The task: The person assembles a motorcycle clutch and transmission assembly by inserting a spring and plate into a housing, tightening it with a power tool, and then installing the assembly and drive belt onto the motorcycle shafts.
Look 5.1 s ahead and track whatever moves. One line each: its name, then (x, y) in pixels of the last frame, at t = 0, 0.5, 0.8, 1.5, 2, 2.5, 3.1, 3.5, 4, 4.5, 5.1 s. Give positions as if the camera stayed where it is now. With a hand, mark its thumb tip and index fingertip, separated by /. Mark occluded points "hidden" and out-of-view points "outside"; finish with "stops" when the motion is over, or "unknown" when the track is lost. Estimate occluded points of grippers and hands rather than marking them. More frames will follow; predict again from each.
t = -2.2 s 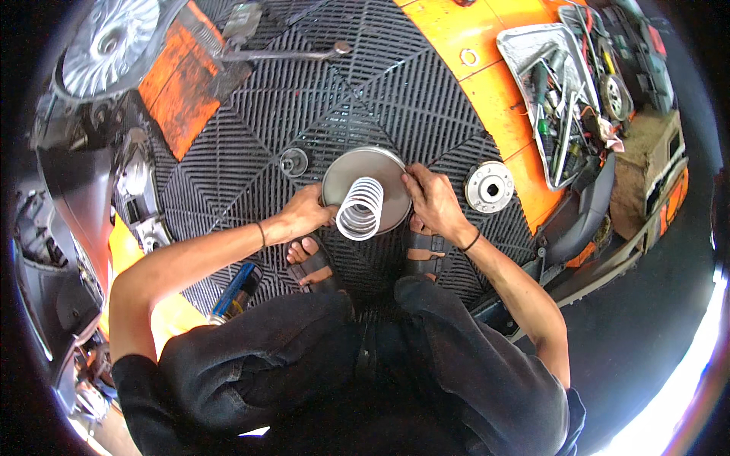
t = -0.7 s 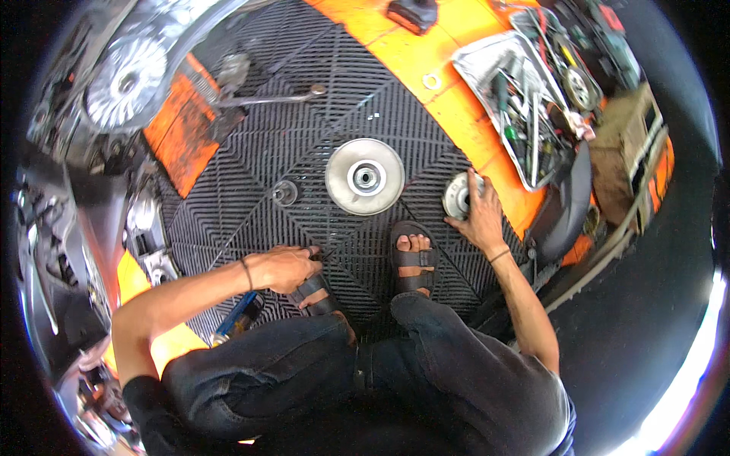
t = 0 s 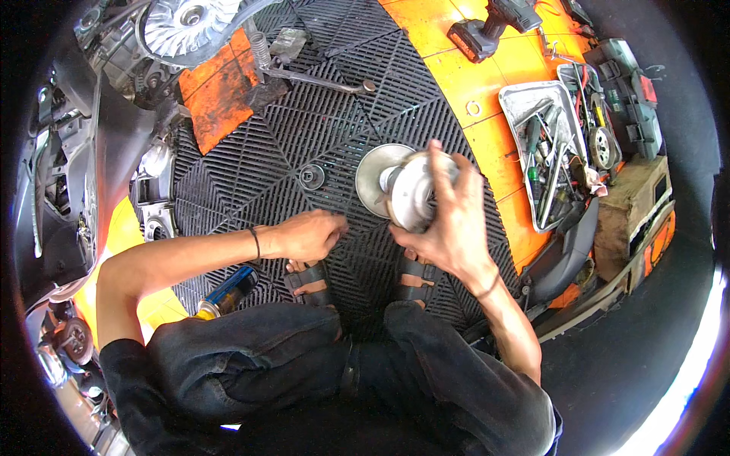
round clutch plate with holes: (424, 192) (397, 185) (399, 188) (420, 184) (422, 188) (422, 185) (422, 184) (420, 184) (420, 184) (422, 185) (427, 186)
left hand: (333, 238)/(341, 232) (363, 173)/(356, 170) (376, 136)/(369, 159) (399, 137)/(397, 148) (420, 137)/(404, 154) (422, 136)/(409, 147) (428, 137)/(406, 152) (425, 139)/(407, 153) (429, 140)/(413, 145) (430, 136)/(413, 147) (424, 136)/(409, 149)
right hand: (406, 227)/(441, 144) (385, 214)/(411, 146) (441, 157)/(441, 156) (453, 163)/(452, 164) (463, 166)/(452, 177) (459, 169)/(455, 176) (460, 174)/(453, 176) (459, 175)/(453, 176) (459, 173)/(453, 176) (460, 171)/(455, 181) (460, 160)/(457, 170)

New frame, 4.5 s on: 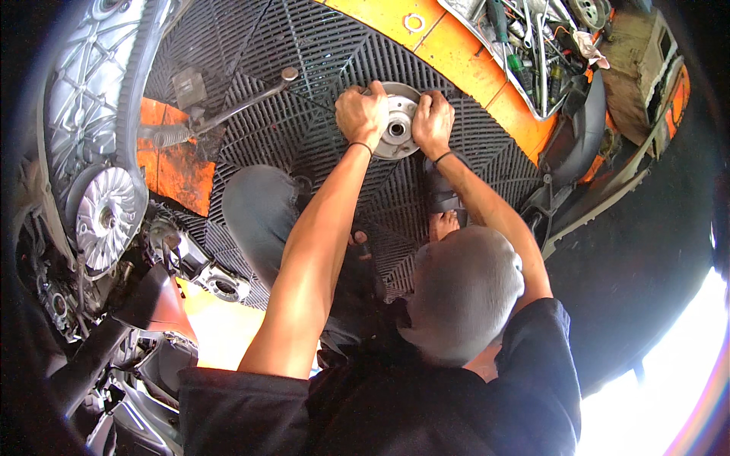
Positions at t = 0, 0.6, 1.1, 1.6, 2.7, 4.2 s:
thin silver ring nut: (414, 22) (414, 22) (414, 22) (414, 22) (399, 133) (399, 135)
left hand: (374, 82)/(366, 96) (369, 83)/(364, 98) (367, 90)/(362, 104) (415, 77)/(389, 95) (400, 79)/(394, 94) (402, 80)/(395, 96)
right hand: (426, 95)/(427, 103) (420, 82)/(424, 89) (419, 92)/(424, 99) (417, 97)/(423, 101) (403, 151)/(408, 122) (408, 158)/(421, 133)

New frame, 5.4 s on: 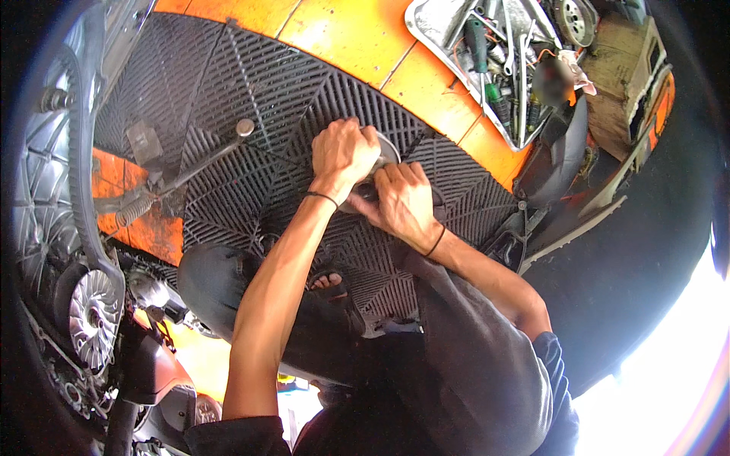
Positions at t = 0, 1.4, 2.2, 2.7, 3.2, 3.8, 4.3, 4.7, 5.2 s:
round metal pulley housing: (382, 153) (382, 153) (368, 143) (356, 150) (335, 179) (348, 172) (349, 171) (348, 174) (350, 179)
round clutch plate with holes: (367, 178) (366, 186) (373, 173) (375, 167) (355, 193) (354, 189) (361, 188) (354, 188) (360, 191)
large dark metal socket: (270, 242) (270, 242) (270, 242) (270, 242) (344, 249) (368, 200) (378, 189) (368, 189) (375, 173)
left hand: (362, 126)/(352, 136) (373, 124)/(359, 138) (385, 117)/(369, 119) (380, 121)/(373, 121) (230, 173)/(224, 151) (337, 200)/(320, 147) (371, 191)/(346, 154) (370, 196)/(364, 150) (379, 196)/(341, 150)
right hand: (356, 200)/(382, 184) (366, 207)/(384, 181) (385, 210)/(390, 180) (308, 239)/(279, 220) (351, 260)/(339, 244) (391, 208)/(353, 199) (371, 210)/(368, 180) (367, 221)/(369, 177) outside

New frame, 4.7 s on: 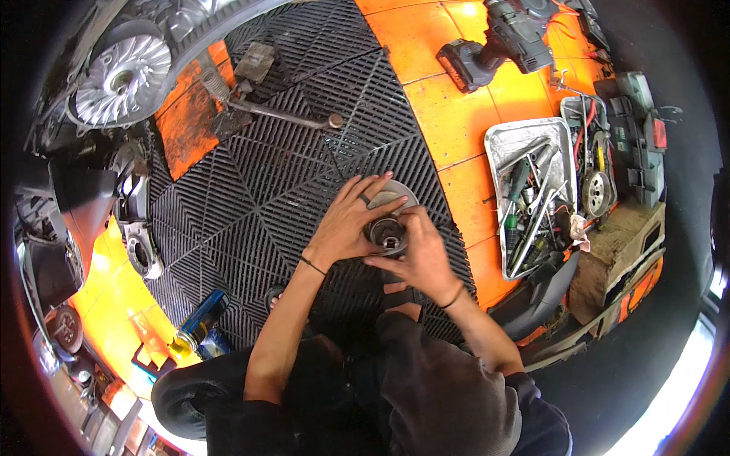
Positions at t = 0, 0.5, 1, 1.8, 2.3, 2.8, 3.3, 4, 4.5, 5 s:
large dark metal socket: (388, 235) (400, 227) (411, 229) (410, 232) (416, 232) (406, 238) (417, 233) (416, 239) stops
black cordless impact wrench: (500, 43) (511, 49) (453, 290) (432, 284) (436, 283) (428, 289) (442, 280) (442, 288) (446, 299) (445, 292)
left hand: (384, 243)/(411, 199) (393, 245)/(400, 184) (383, 182)/(374, 180) (380, 185)/(371, 188) (383, 187)/(374, 184) (372, 189)/(369, 190) (370, 183)/(370, 185) (373, 185)/(371, 190) (365, 183)/(370, 191) (364, 184)/(367, 190)
right hand: (375, 255)/(401, 221) (501, 49)/(492, 29) (463, 298)/(459, 277) (455, 290)/(460, 272) (461, 285)/(466, 267) (458, 279)/(462, 269) (457, 286)/(449, 260) (461, 288)/(455, 263) (471, 292)/(467, 272) (451, 291)/(452, 264)

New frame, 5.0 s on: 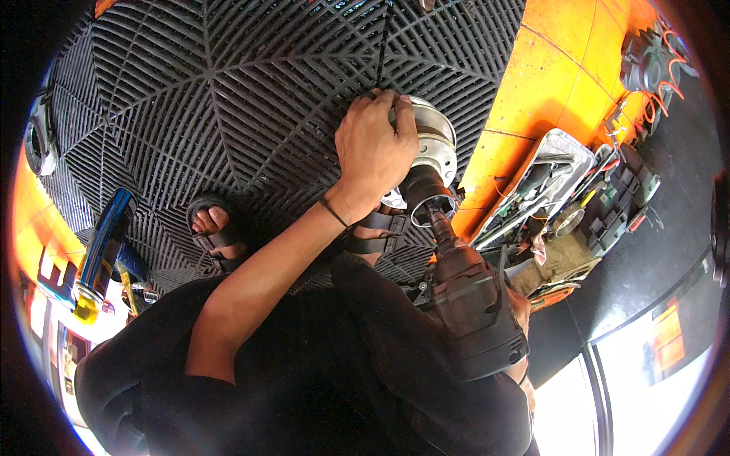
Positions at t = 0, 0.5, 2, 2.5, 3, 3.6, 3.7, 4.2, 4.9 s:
round metal pulley housing: (423, 129) (427, 129) (421, 129) (420, 128) (417, 129) (410, 148) stops
large dark metal socket: (428, 196) (432, 197) (422, 194) (424, 194) (422, 193) (425, 170) (426, 165) (429, 139) (561, 99)
black cordless impact wrench: (476, 310) (482, 309) (470, 311) (475, 310) (473, 309) (514, 351) (525, 364) (661, 154) (601, 116)
left hand: (403, 98)/(393, 103) (406, 100)/(398, 107) (401, 95)/(387, 103) (402, 93)/(387, 102) (398, 92)/(380, 106) (419, 178)/(421, 179) (440, 186)/(433, 188) (438, 70)/(442, 120) (557, 119)/(561, 109)
right hand: (464, 293)/(471, 260) (465, 294)/(473, 261) (477, 294)/(483, 278) (474, 292)/(483, 284) (467, 294)/(477, 283) (465, 291)/(480, 262) (471, 300)/(484, 266) (659, 122)/(663, 118) (640, 112)/(643, 113)

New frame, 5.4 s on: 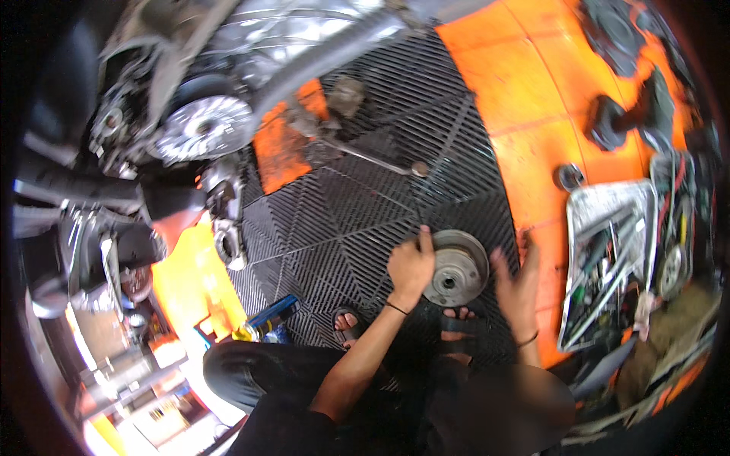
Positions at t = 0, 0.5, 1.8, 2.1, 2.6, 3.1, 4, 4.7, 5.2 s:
round metal pulley housing: (455, 262) (455, 261) (379, 214) (369, 202) (394, 187) (386, 134) (382, 85) (339, 90) (385, 103)
round clutch plate with holes: (451, 279) (454, 275) (332, 236) (342, 231) (363, 220) (390, 207) (372, 116) (364, 137) (359, 152)
black toothed drive belt: (325, 57) (325, 57) (356, 41) (366, 79) (347, 63) (333, 99) (330, 103) (335, 39) (353, 63)
left hand: (426, 229)/(421, 248) (418, 248)/(425, 261) (332, 185)/(348, 173) (312, 183)/(333, 164) (317, 171)/(344, 143) (313, 167)/(314, 145) (295, 126)/(323, 90) (326, 113)/(373, 95) (309, 118)/(365, 104)
right hand: (504, 250)/(525, 232) (472, 255)/(486, 258) (511, 20)/outside (515, 64)/(515, 43) (487, 71)/(496, 48) (485, 110)/(495, 73) (448, 125)/(470, 46) (348, 124)/(348, 102) (469, 141)/(517, 65)

